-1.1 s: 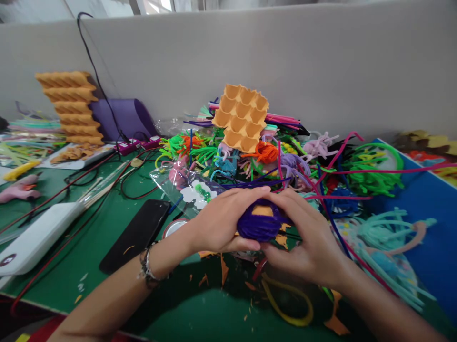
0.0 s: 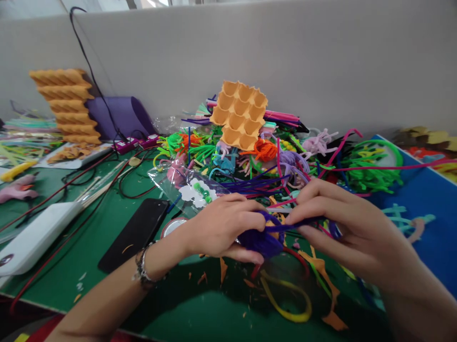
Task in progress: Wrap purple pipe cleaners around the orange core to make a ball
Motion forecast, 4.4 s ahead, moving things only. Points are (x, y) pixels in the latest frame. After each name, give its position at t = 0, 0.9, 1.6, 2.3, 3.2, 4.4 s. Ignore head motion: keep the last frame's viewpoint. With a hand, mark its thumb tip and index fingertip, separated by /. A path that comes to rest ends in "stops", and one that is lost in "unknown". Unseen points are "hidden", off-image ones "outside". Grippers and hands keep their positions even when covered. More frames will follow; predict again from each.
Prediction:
purple pipe cleaner ball with orange core: (263, 236) (201, 158) (207, 205) (205, 207) (207, 212) (205, 212)
pink hot glue gun: (266, 224) (266, 224) (251, 213) (269, 184) (256, 191) (255, 191)
left hand: (275, 272)/(261, 236) (179, 159)/(190, 151) (205, 205)/(199, 200) (209, 219)/(203, 208) (212, 226)/(206, 219) (210, 228)/(200, 220)
right hand: (297, 223)/(288, 229) (358, 192)/(347, 189) (258, 223)/(251, 218) (254, 200)/(279, 210) (258, 208)/(272, 216) (263, 208)/(272, 212)

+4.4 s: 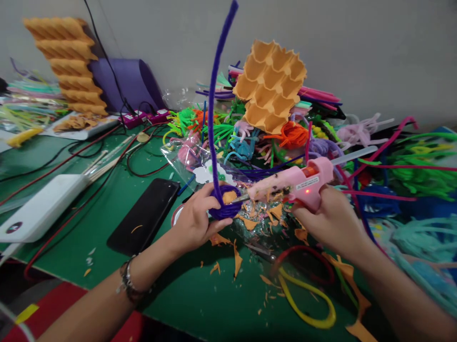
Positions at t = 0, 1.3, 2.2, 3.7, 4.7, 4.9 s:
purple pipe cleaner ball with orange core: (226, 201) (227, 201) (227, 201) (231, 210) (235, 226) (236, 229)
pink hot glue gun: (298, 183) (284, 206) (273, 206) (269, 208) stops
left hand: (231, 221)/(221, 210) (227, 216)/(220, 199) (227, 216)/(220, 200) (236, 229)/(231, 209) (248, 251)/(227, 234) (252, 251)/(229, 240)
right hand: (297, 204)/(311, 211) (279, 209)/(277, 215) (274, 216)/(268, 218) unknown

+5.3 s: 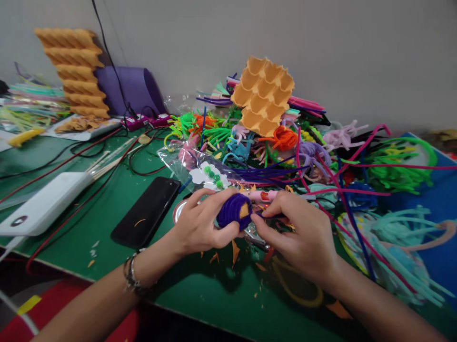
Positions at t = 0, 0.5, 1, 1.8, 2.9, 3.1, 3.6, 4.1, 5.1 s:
purple pipe cleaner ball with orange core: (235, 212) (236, 211) (235, 215) (234, 221) (234, 217) (234, 219) (241, 216) (239, 218) (235, 218)
left hand: (245, 224)/(232, 226) (247, 227)/(231, 225) (243, 228)/(228, 227) (246, 247)/(230, 232) (238, 245)/(220, 220) (236, 249)/(220, 221) (244, 248)/(238, 196) (247, 240)/(248, 195) (242, 230)/(244, 204)
right hand: (256, 211)/(266, 223) (257, 211)/(263, 220) (257, 212)/(266, 225) (255, 219)/(267, 230) (245, 232)/(239, 203) (235, 245)/(238, 204) (243, 236)/(238, 202) (247, 232)/(238, 202) (254, 215)/(269, 227)

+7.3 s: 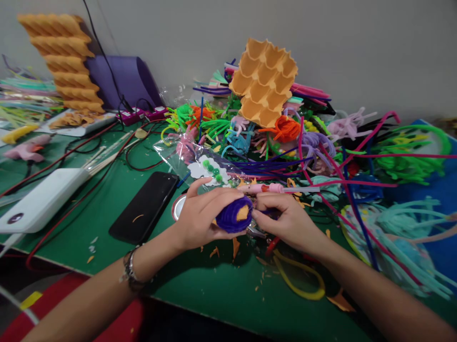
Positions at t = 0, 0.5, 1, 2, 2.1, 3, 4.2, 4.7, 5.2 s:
purple pipe cleaner ball with orange core: (235, 216) (235, 216) (239, 215) (247, 218) (246, 222) (244, 222) (256, 238) (249, 223) (237, 221)
left hand: (249, 229)/(244, 201) (253, 237)/(245, 199) (248, 243)/(247, 198) (238, 223)/(256, 193) (237, 221)/(258, 195) (242, 222)/(258, 197) (260, 265)/(260, 216) (248, 238)/(250, 210) (239, 231)/(233, 216)
right hand: (253, 211)/(277, 221) (255, 213)/(280, 222) (249, 227)/(246, 198) (245, 224)/(253, 209) (245, 224)/(252, 213) (248, 221)/(247, 215) (258, 249)/(255, 222) (305, 242)/(303, 238) (329, 208)/(325, 215)

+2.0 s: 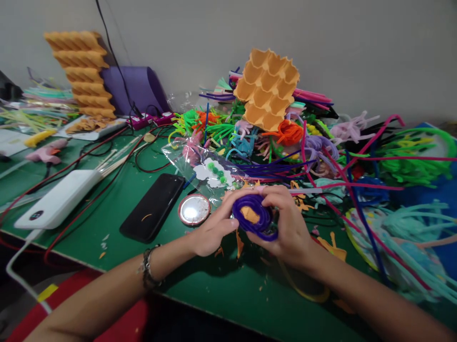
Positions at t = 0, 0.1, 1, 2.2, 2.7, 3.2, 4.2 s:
purple pipe cleaner ball with orange core: (252, 215) (251, 218) (250, 219) (255, 233) (249, 222) (236, 221) (236, 222)
left hand: (242, 221)/(260, 193) (241, 219)/(262, 196) (247, 221)/(262, 197) (264, 263)/(263, 216) (252, 238)/(254, 211) (243, 232)/(237, 217) (252, 221)/(251, 219)
right hand: (249, 223)/(257, 208) (250, 224)/(256, 212) (253, 220)/(252, 214) (262, 249)/(259, 222) (308, 242)/(306, 238) (332, 209)/(328, 216) (265, 179)/(261, 172)

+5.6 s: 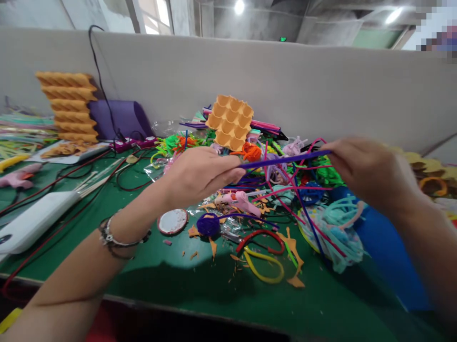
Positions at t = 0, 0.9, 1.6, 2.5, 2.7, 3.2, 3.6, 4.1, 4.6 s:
purple pipe cleaner: (286, 160) (247, 198) hidden (256, 212) (266, 218) (256, 203) (246, 188) (242, 206) (246, 191)
left hand: (247, 169)/(224, 182) (223, 197)/(198, 209) (271, 209)/(255, 210) (246, 243)/(239, 248) (252, 236)/(253, 232) (266, 204)/(269, 206) (247, 191)/(245, 208) (246, 193)/(240, 209) (245, 198)/(240, 213)
right hand: (326, 155)/(318, 155) (319, 171)/(307, 166) (287, 212)/(269, 203) (272, 215)/(266, 217) (277, 219)/(268, 220) (269, 204)/(264, 200) (259, 191)/(251, 200) (251, 197)/(245, 191) (253, 194)/(247, 196)

